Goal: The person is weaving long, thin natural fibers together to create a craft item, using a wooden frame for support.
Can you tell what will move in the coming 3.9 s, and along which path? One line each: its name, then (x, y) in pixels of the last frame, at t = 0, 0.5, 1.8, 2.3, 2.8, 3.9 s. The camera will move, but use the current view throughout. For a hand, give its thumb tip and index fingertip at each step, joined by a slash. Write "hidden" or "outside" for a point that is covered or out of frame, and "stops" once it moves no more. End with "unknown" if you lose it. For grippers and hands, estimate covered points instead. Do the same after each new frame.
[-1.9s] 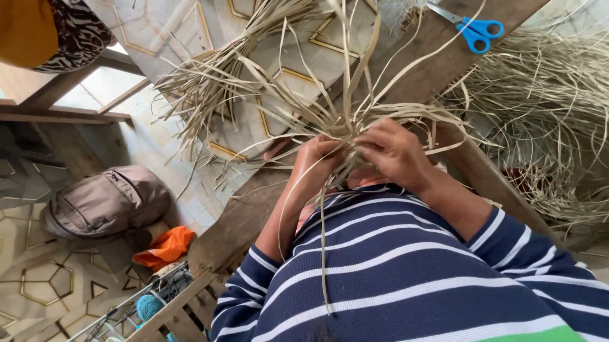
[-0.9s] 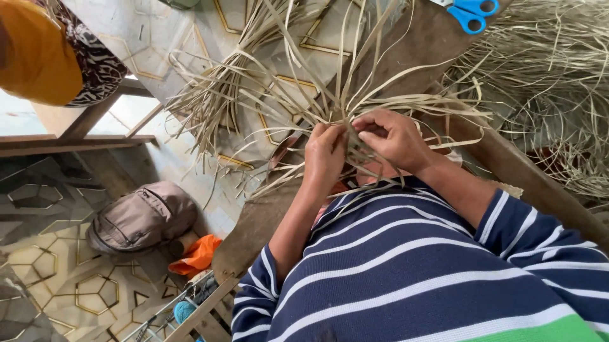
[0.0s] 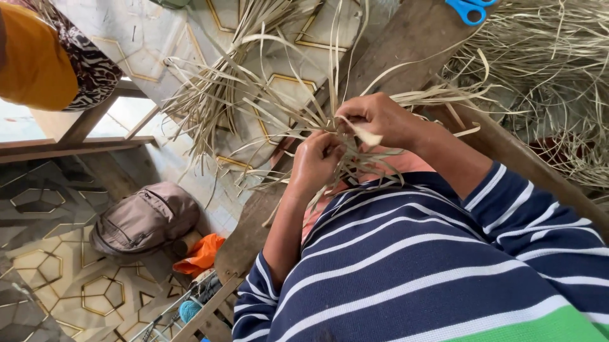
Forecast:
woven palm-fiber basket with long loose strands: (343, 139) (341, 140) (326, 147) (320, 145) stops
left hand: (344, 151)/(340, 147) (339, 145)/(339, 142) (325, 152)/(324, 151) (321, 153)/(322, 152) (325, 156)/(323, 154) (310, 164)/(311, 158)
right hand: (341, 131)/(341, 130) (362, 147)/(354, 147) (343, 149)/(326, 147) (337, 162)/(319, 161) (335, 180)/(336, 167) (327, 168)/(332, 161)

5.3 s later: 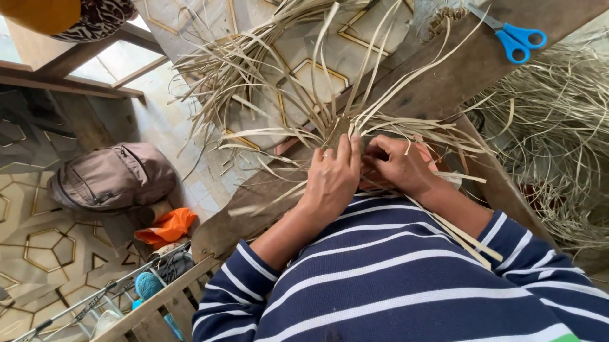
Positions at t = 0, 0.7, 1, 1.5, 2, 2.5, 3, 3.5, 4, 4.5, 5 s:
woven palm-fiber basket with long loose strands: (346, 138) (342, 143) (342, 142) (339, 148) (343, 146) (343, 153) (334, 164) (335, 163) (345, 151) (355, 143) (359, 140)
left hand: (354, 164)/(355, 136) (352, 167)/(360, 143) (355, 170)/(364, 146) (338, 172)/(349, 147) (322, 140)/(323, 126) (323, 169)/(326, 149) (313, 176)/(315, 146) (312, 179)/(295, 121) (307, 146)/(311, 137) (264, 176)/(258, 167) (355, 171)/(349, 154)
right hand: (364, 159)/(365, 153) (371, 77)/(363, 70) (329, 103)/(329, 72) (348, 146)/(342, 139) (351, 140)/(345, 134) (341, 147)/(343, 130) (340, 161)/(333, 156) (330, 173)/(339, 161) (336, 186)/(339, 183) (370, 144)/(373, 144) (373, 124)/(378, 124)

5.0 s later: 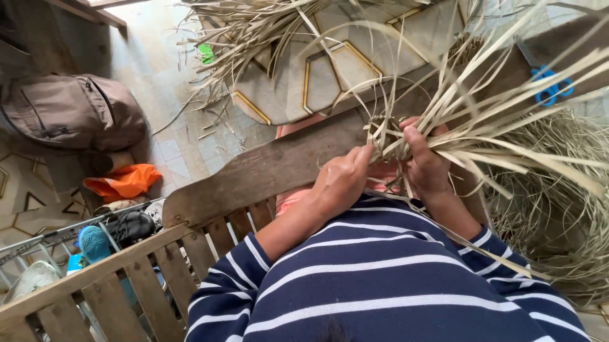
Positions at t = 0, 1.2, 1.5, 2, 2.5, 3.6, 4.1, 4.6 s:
woven palm-fiber basket with long loose strands: (387, 140) (389, 143) (391, 149) (389, 149) (390, 146) (370, 132) (366, 145) (369, 149)
left hand: (371, 169)/(372, 151) (386, 138)/(399, 110) (384, 145)/(389, 91) (368, 143)/(392, 96) (381, 121)/(385, 89) (310, 111)/(317, 84) (357, 123)/(362, 120) (357, 133)/(354, 120)
right hand: (411, 127)/(414, 128) (396, 147)/(409, 137) (396, 139)/(412, 115) (392, 135)/(412, 98) (378, 156)/(416, 79) (359, 113)/(371, 98) (344, 129)/(354, 95) (343, 132)/(356, 89)

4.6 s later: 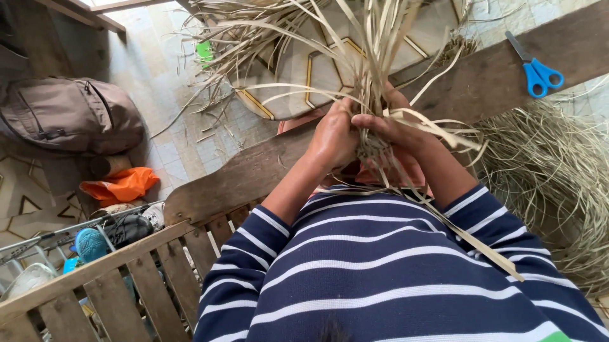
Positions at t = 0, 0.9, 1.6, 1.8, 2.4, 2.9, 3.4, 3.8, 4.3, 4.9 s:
woven palm-fiber basket with long loose strands: (371, 139) (368, 134) (371, 125) (374, 125) (363, 122) (360, 126) (368, 126) (385, 122) (382, 120) (376, 120)
left hand: (359, 124)/(356, 112) (365, 144)/(357, 96) (365, 96)/(373, 88) (361, 91)/(364, 72) (359, 88)/(354, 74) (368, 88)/(346, 77) (388, 109)/(366, 62) (373, 92)/(375, 77) (365, 84)/(368, 68) (379, 90)/(378, 65)
right hand: (347, 122)/(358, 80) (345, 111)/(353, 96) (367, 86)/(374, 84) (384, 164)/(387, 168) (364, 134)/(378, 131) (374, 127)/(376, 125) (376, 118)/(365, 118) (405, 111)/(409, 101) (397, 119)/(398, 117) (391, 130)/(391, 126)

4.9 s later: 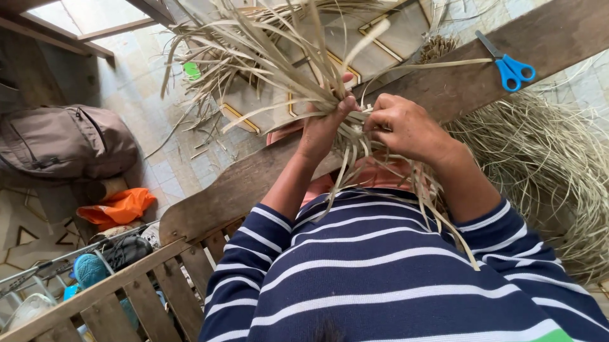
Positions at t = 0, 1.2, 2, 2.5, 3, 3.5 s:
woven palm-fiber basket with long loose strands: (356, 127) (355, 128) (358, 113) (360, 112) (370, 117) (370, 119)
left hand: (355, 99)/(352, 75) (355, 84)/(352, 74) (316, 73)/(323, 72) (322, 89)/(331, 92) (330, 74)/(327, 69) (329, 77)/(343, 93)
right hand: (372, 136)/(371, 132) (355, 127)/(365, 126) (350, 137)/(370, 65) (363, 136)/(380, 63) (392, 140)/(381, 68) (377, 136)/(379, 71)

